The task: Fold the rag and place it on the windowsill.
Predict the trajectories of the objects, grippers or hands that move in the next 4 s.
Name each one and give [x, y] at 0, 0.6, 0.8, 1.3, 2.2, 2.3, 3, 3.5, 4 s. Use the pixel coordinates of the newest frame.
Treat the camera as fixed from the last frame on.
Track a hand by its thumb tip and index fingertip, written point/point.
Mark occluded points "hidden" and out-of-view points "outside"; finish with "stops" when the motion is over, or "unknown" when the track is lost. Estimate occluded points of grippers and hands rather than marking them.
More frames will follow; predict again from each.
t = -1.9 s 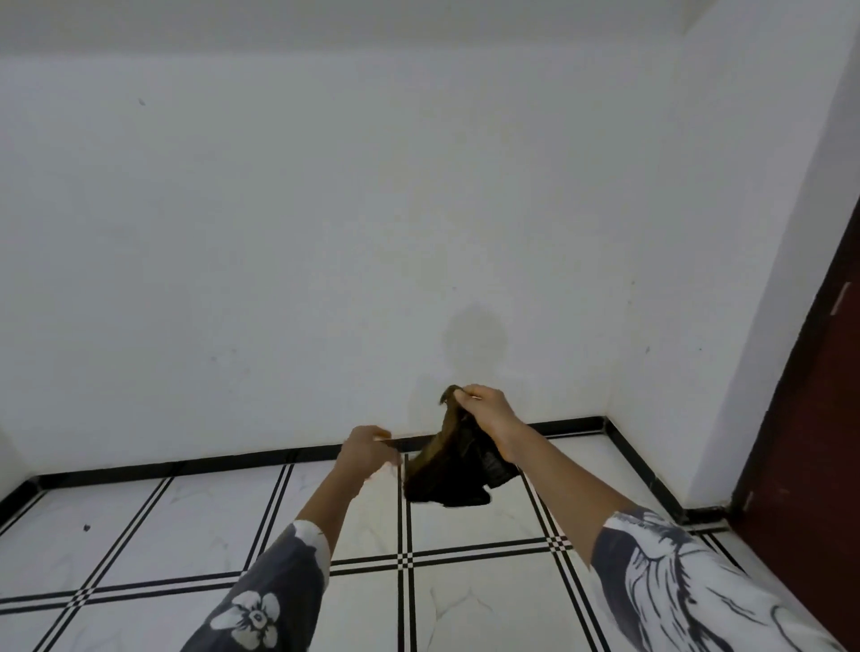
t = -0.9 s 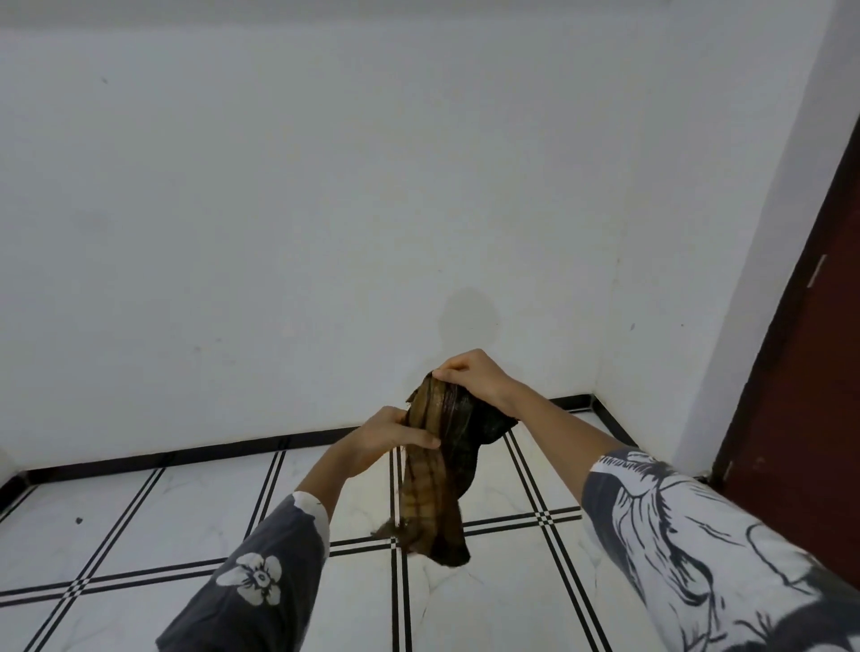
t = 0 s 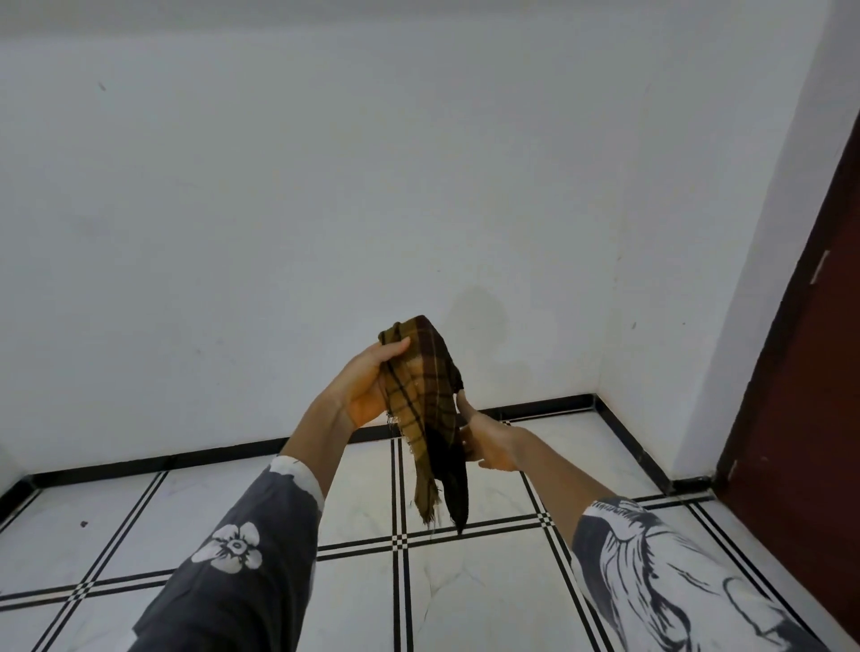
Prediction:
brown and black plaid rag: [427, 403] [419, 431] [433, 458] [433, 439] [442, 458] [442, 451] [430, 473] [414, 466] [418, 456]
left hand: [413, 344]/[427, 345] [414, 413]/[414, 399] [392, 427]/[386, 421] [380, 391]/[379, 398] [381, 425]/[381, 414] [382, 413]/[382, 409] [374, 426]/[392, 450] [377, 430]/[378, 425] [369, 439]/[373, 426]
right hand: [460, 393]/[445, 441] [451, 371]/[438, 384] [461, 376]/[452, 392] [473, 401]/[479, 404] [488, 420]/[490, 401] [487, 413]/[491, 401] [465, 420]/[459, 432] [456, 454]/[459, 438] [466, 413]/[455, 410]

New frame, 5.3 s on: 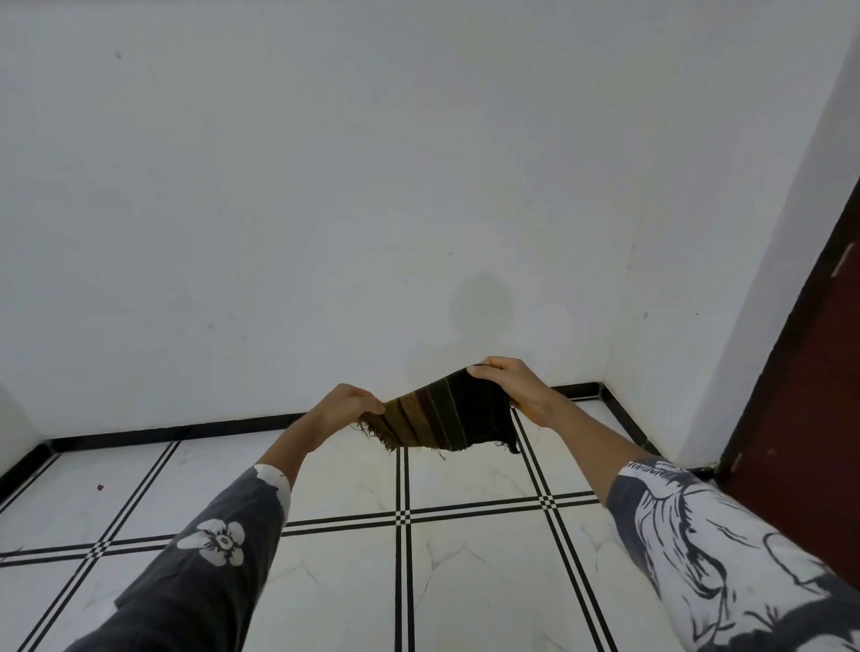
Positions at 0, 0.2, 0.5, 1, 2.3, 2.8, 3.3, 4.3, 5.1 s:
brown and black plaid rag: [441, 414] [442, 433] [458, 452] [402, 471] hidden hidden hidden hidden hidden
left hand: [382, 409]/[377, 423] [408, 431]/[420, 418] [451, 450]/[446, 448] [431, 438]/[419, 451] unknown
right hand: [467, 370]/[468, 381] [446, 381]/[445, 386] [446, 405]/[449, 403] [465, 404]/[468, 416] unknown

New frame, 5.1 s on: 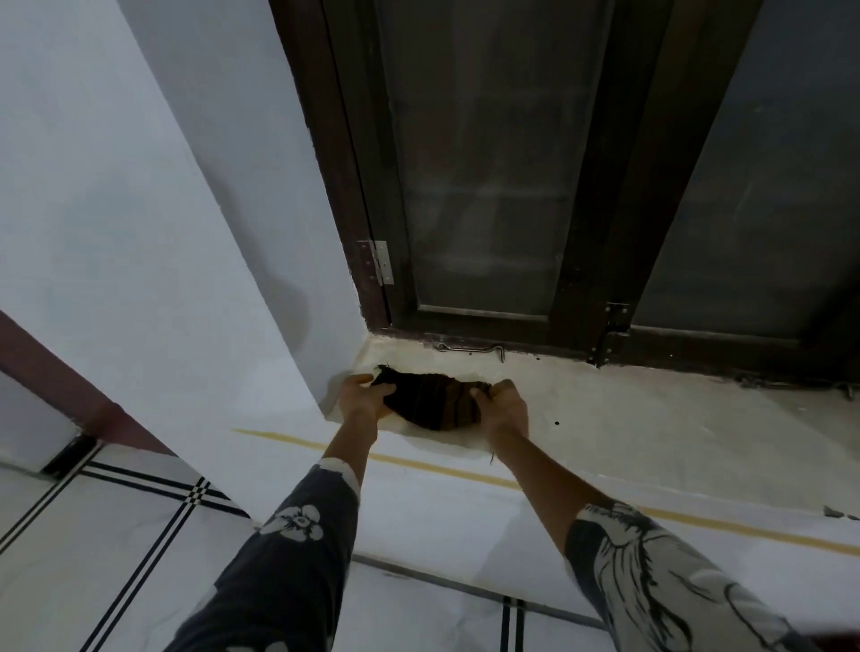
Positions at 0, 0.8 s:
left hand: [394, 388]/[377, 381] [365, 415]/[344, 408]
right hand: [477, 388]/[490, 394] [478, 404]/[513, 388]

